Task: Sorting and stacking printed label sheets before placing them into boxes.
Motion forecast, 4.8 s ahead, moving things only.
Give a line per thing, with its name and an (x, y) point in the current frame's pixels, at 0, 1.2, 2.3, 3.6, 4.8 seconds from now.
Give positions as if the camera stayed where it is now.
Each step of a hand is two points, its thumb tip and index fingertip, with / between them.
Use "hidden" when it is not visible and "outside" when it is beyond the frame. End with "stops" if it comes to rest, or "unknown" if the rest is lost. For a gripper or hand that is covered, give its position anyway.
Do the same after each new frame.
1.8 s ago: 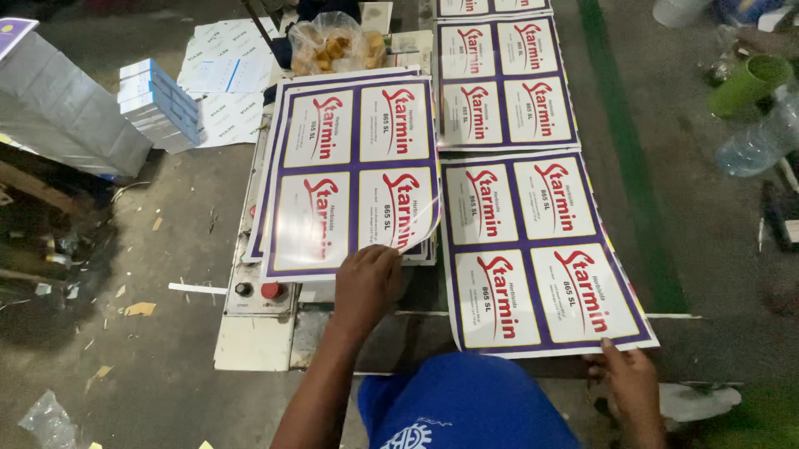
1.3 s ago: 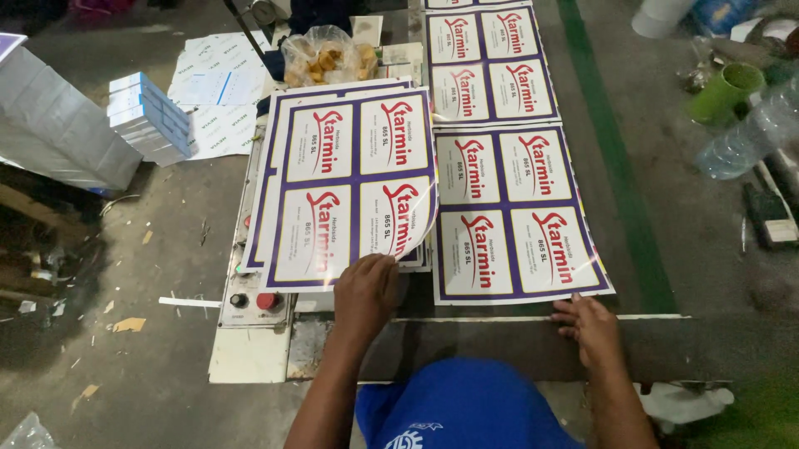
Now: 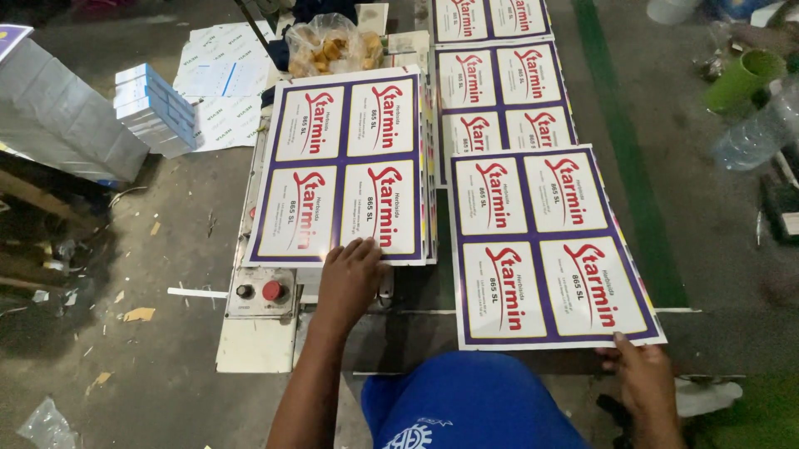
purple Starmin label sheet: (537, 237) (491, 33) stops
purple Starmin label sheet: (343, 162) (376, 195) (532, 235) (490, 30) (490, 30)
purple Starmin label sheet: hidden (336, 162) (342, 165) (375, 192) (530, 241)
left hand: (386, 268)/(377, 247) (439, 294)/(438, 286) (388, 272)/(379, 252) (430, 288)/(429, 281) (374, 259)/(368, 249)
right hand: (617, 336)/(617, 329) (549, 310)/(545, 301) (615, 336)/(612, 330) (553, 310)/(547, 299) (608, 335)/(605, 331)

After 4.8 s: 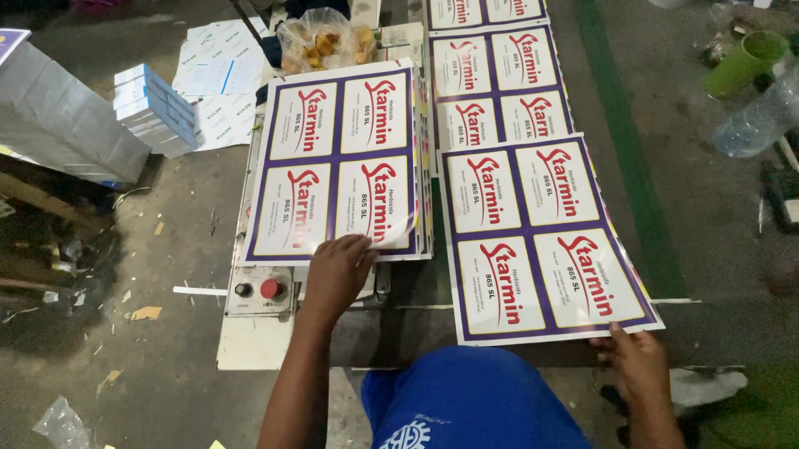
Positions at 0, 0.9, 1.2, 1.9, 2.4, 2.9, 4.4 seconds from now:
purple Starmin label sheet: (529, 232) (511, 200) (498, 108) stops
purple Starmin label sheet: (338, 158) (353, 176) (365, 189) (474, 208) (530, 230) (523, 227) (479, 30)
purple Starmin label sheet: hidden hidden (335, 158) (335, 158) (337, 157) (343, 157) (486, 208)
left hand: (374, 253)/(368, 243) (397, 261)/(394, 257) (427, 284)/(425, 275) (404, 263)/(398, 249) (367, 251)/(364, 244) (365, 238)/(361, 237) (422, 275)/(401, 249)
right hand: (613, 326)/(609, 321) (581, 279)/(576, 280) (550, 297)/(541, 290) (563, 297)/(558, 293) (613, 324)/(610, 318) (596, 322)/(594, 316) (576, 297)/(578, 288)

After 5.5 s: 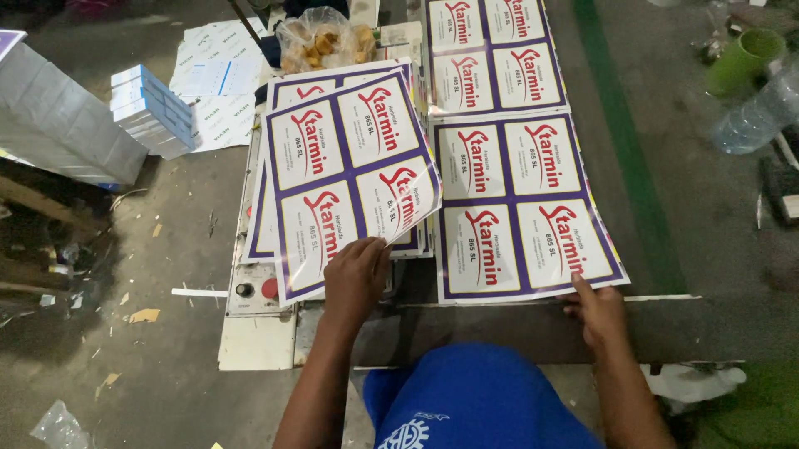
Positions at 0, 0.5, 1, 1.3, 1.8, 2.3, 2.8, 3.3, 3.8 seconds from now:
purple Starmin label sheet: (514, 200) (481, 23) stops
purple Starmin label sheet: (351, 175) (382, 197) (405, 197) (405, 194) (498, 199) (513, 202) (496, 153) stops
purple Starmin label sheet: (336, 155) (336, 155) (336, 155) (336, 155) (335, 155) (340, 154) (362, 186) (437, 202) (522, 221)
left hand: (387, 249)/(382, 243) (456, 289)/(452, 275) (459, 285)/(451, 265) (443, 280)/(435, 258) (388, 265)/(380, 246) (382, 244)/(377, 239) (421, 283)/(420, 273) (481, 304)/(472, 286) (391, 264)/(379, 243)
right hand: (576, 278)/(574, 274) (517, 296)/(511, 281) (519, 287)/(511, 278) (510, 278)/(503, 273) (605, 310)/(602, 305) (588, 305)/(585, 298) (556, 287)/(552, 280) (520, 295)/(514, 290) (608, 316)/(606, 310)

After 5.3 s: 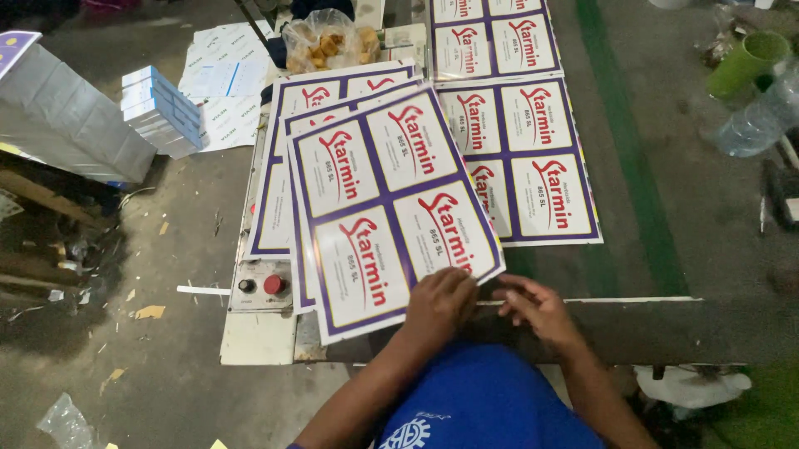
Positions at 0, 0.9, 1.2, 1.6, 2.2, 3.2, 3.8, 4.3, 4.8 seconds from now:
purple Starmin label sheet: (390, 200) (526, 215) (529, 223) (520, 215) (489, 25) stops
purple Starmin label sheet: (368, 183) (354, 163) (351, 156) (350, 158) (368, 181) (530, 216) (526, 227) (513, 187) (500, 133)
purple Starmin label sheet: hidden hidden hidden hidden (337, 156) (342, 155) (350, 158) (357, 172) (412, 202)
left hand: (473, 295)/(472, 284) (383, 256)/(364, 238) (386, 269)/(384, 247) (386, 245)/(382, 237) (434, 277)/(431, 267) (388, 260)/(378, 235) (390, 252)/(386, 247) (393, 260)/(390, 251) (495, 315)/(490, 298)
right hand: (510, 295)/(501, 280) (615, 309)/(613, 305) (616, 319)/(615, 314) (597, 308)/(597, 303) (540, 298)/(534, 288) (611, 312)/(612, 308) (600, 324)/(602, 318) (589, 284)/(584, 281) (503, 300)/(495, 300)

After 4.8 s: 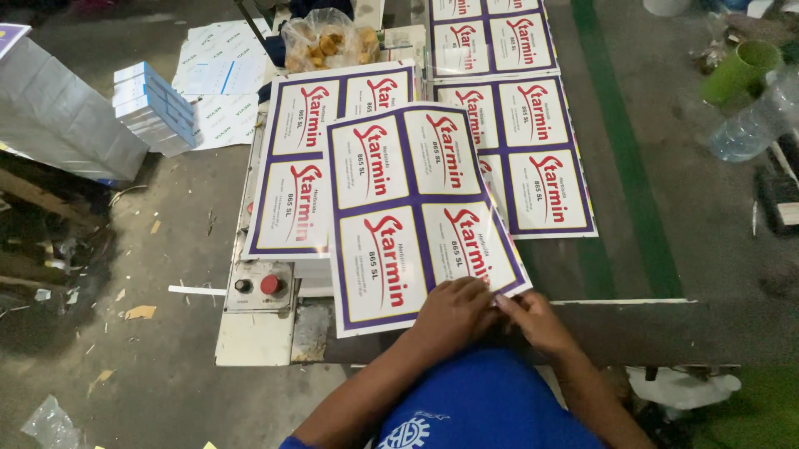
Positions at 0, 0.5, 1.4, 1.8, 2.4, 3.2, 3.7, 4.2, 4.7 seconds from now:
purple Starmin label sheet: (416, 201) (496, 211) (521, 215) (517, 197) (499, 25) stops
purple Starmin label sheet: (337, 156) (342, 152) (354, 161) (354, 166) (362, 177) (495, 204) (527, 223) (523, 186) (512, 125)
purple Starmin label sheet: hidden hidden hidden hidden (339, 156) (342, 154) (347, 153) (349, 159) (393, 191)
left hand: (494, 315)/(489, 298) (405, 264)/(387, 236) (397, 254)/(393, 249) (395, 255)/(391, 251) (419, 274)/(416, 266) (404, 268)/(385, 237) (381, 241)/(376, 237) (369, 246)/(368, 239) (464, 298)/(460, 286)
right hand: (501, 301)/(494, 301) (588, 305)/(583, 300) (599, 318)/(597, 313) (587, 287)/(587, 283) (542, 275)/(535, 268) (584, 300)/(579, 294) (608, 326)/(606, 320) (586, 272)/(583, 268) (508, 304)/(502, 289)

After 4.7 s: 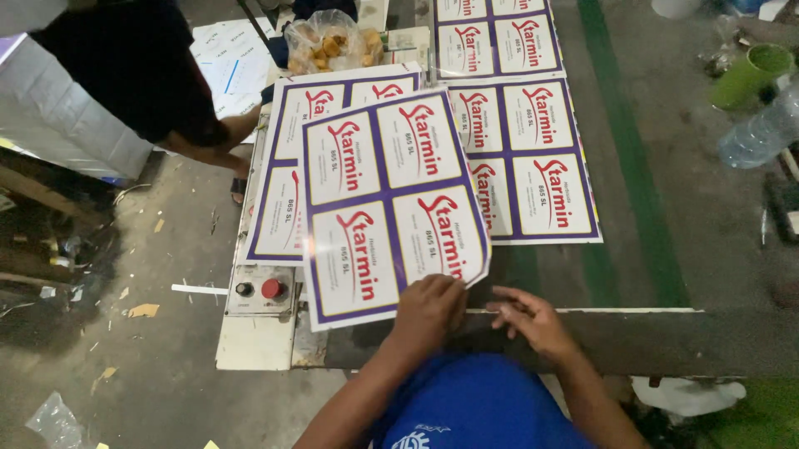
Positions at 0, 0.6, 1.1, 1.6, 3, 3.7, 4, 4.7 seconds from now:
purple Starmin label sheet: (387, 195) (481, 209) (528, 230) (516, 204) (487, 78) stops
purple Starmin label sheet: (341, 160) (341, 160) (343, 155) (349, 166) (510, 220) (521, 231) (516, 201) (509, 150)
purple Starmin label sheet: hidden hidden hidden hidden (339, 158) (348, 162) (349, 166) (403, 198)
left hand: (463, 300)/(459, 287) (412, 271)/(403, 249) (375, 247)/(372, 242) (391, 256)/(388, 251) (401, 266)/(383, 237) (393, 249)/(389, 247) (397, 252)/(393, 250) (486, 297)/(481, 291)
right hand: (508, 305)/(502, 290) (577, 303)/(571, 294) (620, 333)/(616, 326) (592, 293)/(591, 288) (610, 305)/(606, 304) (610, 326)/(605, 324) (593, 285)/(590, 285) (502, 301)/(492, 289)

